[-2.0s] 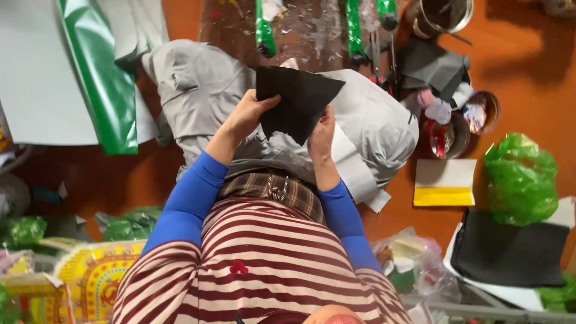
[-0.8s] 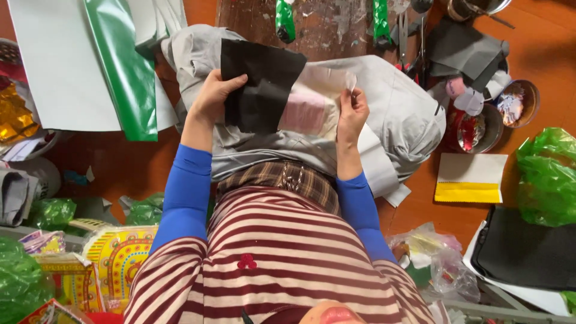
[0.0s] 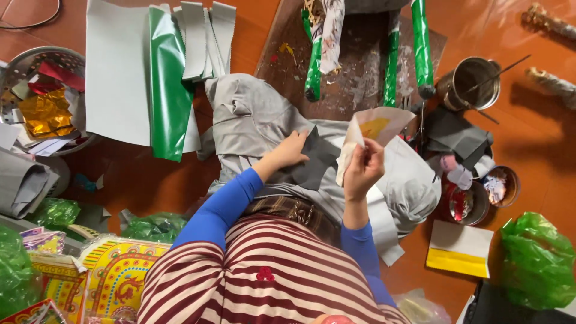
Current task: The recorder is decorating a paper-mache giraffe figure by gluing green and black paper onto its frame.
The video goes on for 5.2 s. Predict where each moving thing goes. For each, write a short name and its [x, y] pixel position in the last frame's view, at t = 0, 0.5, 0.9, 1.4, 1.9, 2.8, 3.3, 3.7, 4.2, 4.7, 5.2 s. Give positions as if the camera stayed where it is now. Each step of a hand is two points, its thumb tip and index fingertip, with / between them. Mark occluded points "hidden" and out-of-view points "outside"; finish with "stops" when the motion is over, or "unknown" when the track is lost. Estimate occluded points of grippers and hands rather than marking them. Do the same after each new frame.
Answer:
black paper sheet: [314, 160] [300, 170] [300, 170] [300, 170] [300, 148] [301, 118] [268, 140] [257, 114] [292, 109] [320, 121] [315, 123]
white and yellow joss paper: [371, 137] [324, 155] [317, 124] [315, 146] [352, 123] [343, 128] [316, 107] [266, 136] [287, 134] [324, 109] [329, 94]
left hand: [308, 158]/[308, 128] [295, 151]/[305, 143] [293, 117]/[299, 109] [283, 135]/[296, 135] [309, 117]/[318, 103] [307, 129]/[306, 106] [242, 140]/[249, 115] [231, 132]/[235, 121] [268, 122]/[269, 100] [304, 100]/[296, 85] [314, 91]/[320, 92]
right hand: [361, 144]/[363, 141] [340, 141]/[333, 133] [332, 132]/[328, 127] [340, 144]/[336, 137] [363, 136]/[367, 130] [360, 134]/[358, 129] [318, 128]/[316, 122] [288, 141]/[286, 141] [319, 124]/[327, 107] [336, 121]/[335, 116] [356, 79]/[363, 70]

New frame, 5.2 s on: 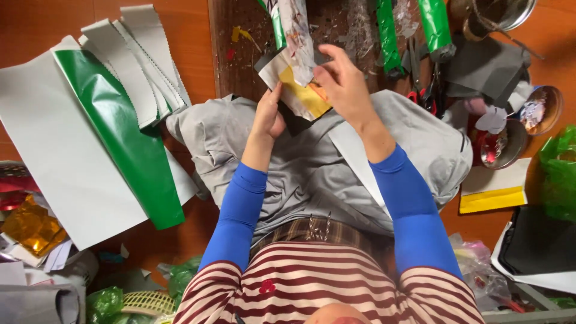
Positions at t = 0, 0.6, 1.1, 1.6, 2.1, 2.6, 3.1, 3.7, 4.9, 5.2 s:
black paper sheet: [295, 112] [301, 127] [305, 121] [309, 94] [302, 83] [316, 99] [325, 103] [320, 98] [312, 99] [305, 93]
white and yellow joss paper: [297, 87] [306, 97] [302, 93] [288, 91] [285, 88] hidden hidden hidden hidden hidden
left hand: [280, 84]/[287, 78] [282, 96]/[295, 88] [281, 93]/[298, 88] [309, 107]/[313, 93] [308, 91]/[305, 77] [317, 77]/[310, 57] [321, 82]/[312, 59] [321, 81]/[313, 63] [327, 92]/[313, 61] [315, 82]/[304, 60]
right hand: [322, 69]/[325, 51] [343, 97]/[347, 85] [333, 127]/[325, 110] [325, 88]/[334, 89] [317, 77]/[326, 79] [318, 76]/[320, 80] [359, 95]/[352, 89] [334, 84]/[316, 74] [286, 38]/[286, 31] [348, 116]/[355, 99]

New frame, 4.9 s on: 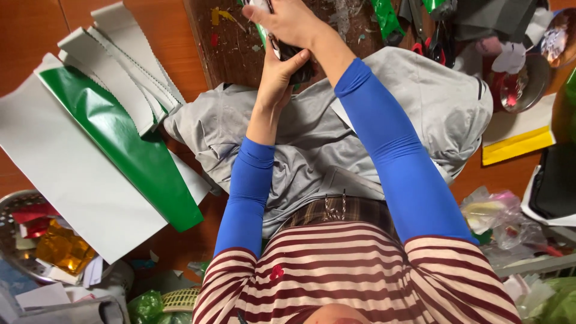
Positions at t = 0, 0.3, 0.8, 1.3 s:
black paper sheet: [296, 65] [286, 61] [284, 63] [265, 62]
green paper strip with white back: [344, 113] [344, 113] [379, 150] [449, 134]
left hand: [306, 52]/[288, 24] [293, 45]/[278, 25] [290, 46]/[278, 29] [272, 47]/[267, 32]
right hand: [253, 6]/[255, 0] [340, 75]/[345, 55] [361, 126]/[366, 97] [434, 70]/[432, 55]

